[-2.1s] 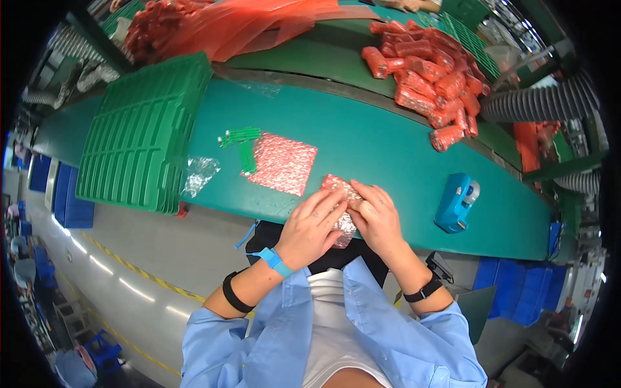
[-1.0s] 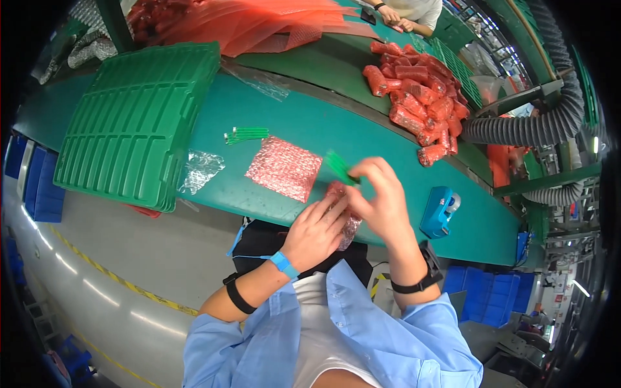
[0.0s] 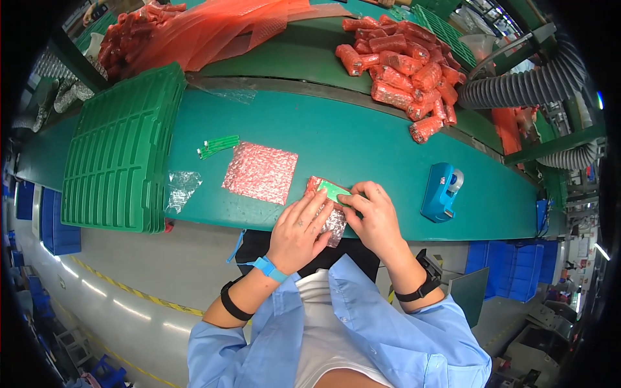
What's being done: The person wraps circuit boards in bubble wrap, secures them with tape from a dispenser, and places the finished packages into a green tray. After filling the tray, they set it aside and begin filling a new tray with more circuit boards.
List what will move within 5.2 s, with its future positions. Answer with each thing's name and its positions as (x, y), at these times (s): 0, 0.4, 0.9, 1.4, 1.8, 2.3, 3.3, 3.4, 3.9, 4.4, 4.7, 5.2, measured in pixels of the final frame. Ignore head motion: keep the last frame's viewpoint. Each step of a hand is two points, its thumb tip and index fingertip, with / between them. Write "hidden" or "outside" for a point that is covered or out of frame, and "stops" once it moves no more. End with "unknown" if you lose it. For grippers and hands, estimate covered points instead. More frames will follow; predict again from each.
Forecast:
pink bubble wrap roll: (329, 202) (335, 204) (345, 204) (333, 194) (331, 202) (347, 218) (388, 229) (396, 228) (413, 233) (383, 224) (417, 220) (383, 206)
small green circuit board: (334, 192) (336, 195) (347, 202) hidden hidden hidden hidden hidden hidden hidden hidden hidden
small green circuit board: (222, 141) (222, 141) (222, 141) (222, 141) (222, 141) (236, 138) (330, 202) (325, 202) (318, 204) (325, 206) (317, 215) hidden
left hand: (318, 237)/(322, 207) (321, 240)/(326, 210) (332, 238)/(337, 215) (331, 230)/(334, 207) (320, 238)/(321, 215) (233, 164)/(228, 141) (375, 225)/(392, 211) (384, 227)/(399, 211) (406, 226)/(416, 215) (375, 223)/(383, 207) (408, 227)/(414, 205) (369, 214)/(379, 192)
right hand: (338, 214)/(335, 200) (342, 203)/(340, 189) (346, 215)/(345, 196) (333, 208)/(328, 190) (331, 224)/(326, 207) (346, 238)/(350, 199) (374, 231)/(395, 178) (384, 228)/(405, 176) (400, 231)/(417, 177) (377, 223)/(379, 202) (411, 224)/(413, 205) (378, 211)/(380, 194)

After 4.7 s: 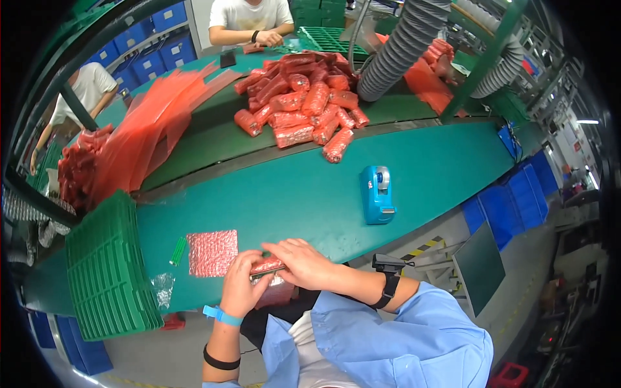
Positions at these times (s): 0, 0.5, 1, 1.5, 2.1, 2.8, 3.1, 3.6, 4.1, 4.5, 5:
pink bubble wrap roll: (271, 269) (252, 265) (280, 272) (277, 263) (279, 269) (230, 252) (247, 280) (215, 312) (216, 286) (215, 320) (222, 313)
small green circuit board: (178, 251) (178, 251) (206, 246) (203, 250) (276, 253) (261, 247) (271, 256) (257, 273) (267, 254) (255, 278) (261, 275)
left hand: (263, 278)/(256, 262) (244, 275)/(240, 258) (202, 270)/(193, 263) (202, 262)/(195, 254) (265, 265)/(258, 253) (221, 252)/(211, 237) (241, 283)/(224, 257) (209, 315)/(201, 299) (208, 292)/(197, 270) (209, 323)/(201, 308) (214, 316)/(212, 306)
right hand: (270, 273)/(262, 259) (255, 269)/(245, 259) (286, 280)/(279, 275) (283, 270)/(274, 240) (283, 274)/(276, 238) (234, 258)/(224, 244) (254, 283)/(246, 272) (222, 313)/(215, 307) (226, 286)/(222, 277) (221, 320)/(218, 316) (226, 315)/(223, 309)

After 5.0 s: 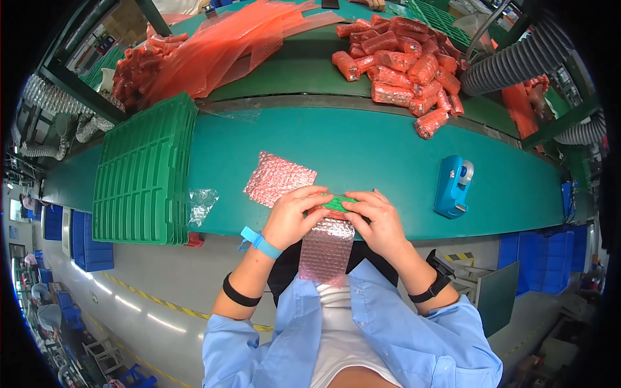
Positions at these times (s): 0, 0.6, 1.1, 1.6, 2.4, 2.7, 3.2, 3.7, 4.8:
pink bubble wrap roll: (332, 215) (334, 217) (344, 212) (408, 160) (442, 150) (456, 149) (445, 172) (495, 105) (552, 138)
left hand: (314, 216)/(319, 200) (319, 225)/(325, 202) (323, 224)/(330, 207) (393, 174)/(397, 155) (423, 166)/(422, 136) (450, 165)/(448, 117) (416, 203)/(436, 164) (525, 149)/(486, 102) (551, 165)/(536, 132)
right hand: (338, 220)/(336, 210) (334, 228)/(337, 212) (344, 223)/(342, 206) (400, 183)/(401, 164) (441, 167)/(440, 132) (452, 183)/(459, 146) (437, 201)/(441, 152) (480, 163)/(505, 108) (558, 135)/(551, 100)

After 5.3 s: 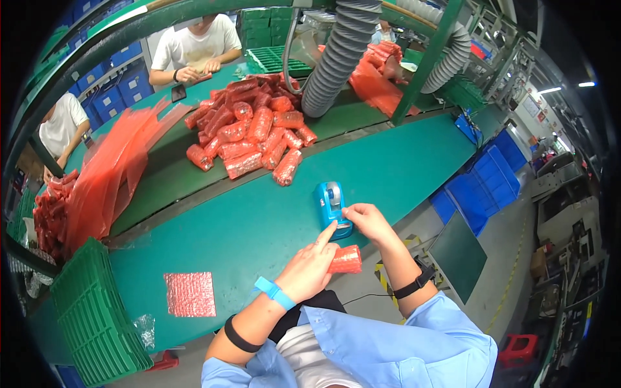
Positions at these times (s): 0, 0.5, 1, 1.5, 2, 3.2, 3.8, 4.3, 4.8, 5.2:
pink bubble wrap roll: (340, 260) (341, 258) (340, 258) (341, 259) (343, 250) (304, 240) (293, 247) (304, 291) (315, 248) (338, 259)
left hand: (319, 275)/(326, 253) (319, 268)/(325, 253) (316, 271)/(324, 256) (317, 261)/(323, 251) (314, 255)/(321, 245) (295, 261)/(288, 245) (294, 263)/(296, 249) (292, 304)/(311, 289) (307, 271)/(307, 248) (312, 272)/(319, 256)
right hand: (335, 212)/(335, 218) (337, 213)/(334, 221) (339, 235)/(335, 243) (333, 241)/(330, 251) (332, 242)/(329, 244) (303, 242)/(317, 252) (304, 247)/(300, 255) (307, 249)/(307, 251) (341, 212)/(343, 215) (333, 214)/(332, 221)

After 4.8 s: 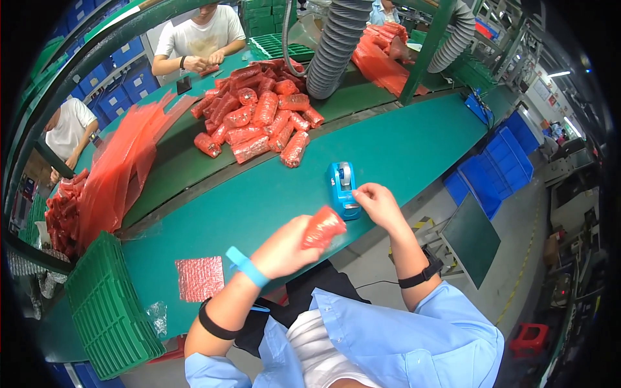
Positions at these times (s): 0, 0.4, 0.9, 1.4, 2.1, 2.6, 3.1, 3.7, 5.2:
pink bubble wrap roll: (321, 231) (345, 242) (338, 243) (344, 238) (315, 213) (307, 216) (299, 213) (294, 234) hidden
left hand: (314, 254)/(313, 232) (320, 256)/(326, 240) (313, 251)/(318, 238) (319, 244)/(325, 231) (316, 244)/(315, 213) (309, 253)/(288, 190) (297, 218)/(284, 190) (275, 242)/(290, 215) outside/(81, 383)
right hand: (347, 195)/(350, 198) (340, 197)/(338, 204) (346, 227)/(344, 234) (342, 224)/(342, 231) (324, 252)/(328, 251) (305, 245)/(314, 246) (299, 240)/(308, 241) (291, 243)/(301, 229) (250, 304)/(254, 304)

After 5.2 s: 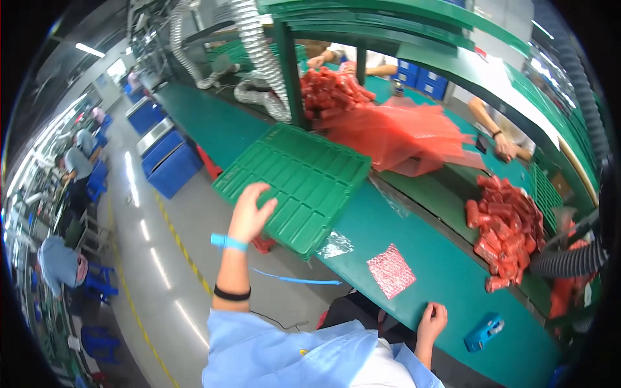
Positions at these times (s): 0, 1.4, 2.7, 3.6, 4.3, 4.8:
green plastic tray: (293, 186) (293, 186) (293, 186) (279, 150) (104, 46) outside
left hand: (266, 204)/(261, 189) (289, 130)/(282, 125) (417, 267)/(419, 259) (286, 217)/(276, 211) (64, 293)/(54, 271) outside
right hand: (420, 312)/(420, 314) (430, 291)/(431, 293) (430, 310)/(430, 311) (422, 319)/(423, 321) stops

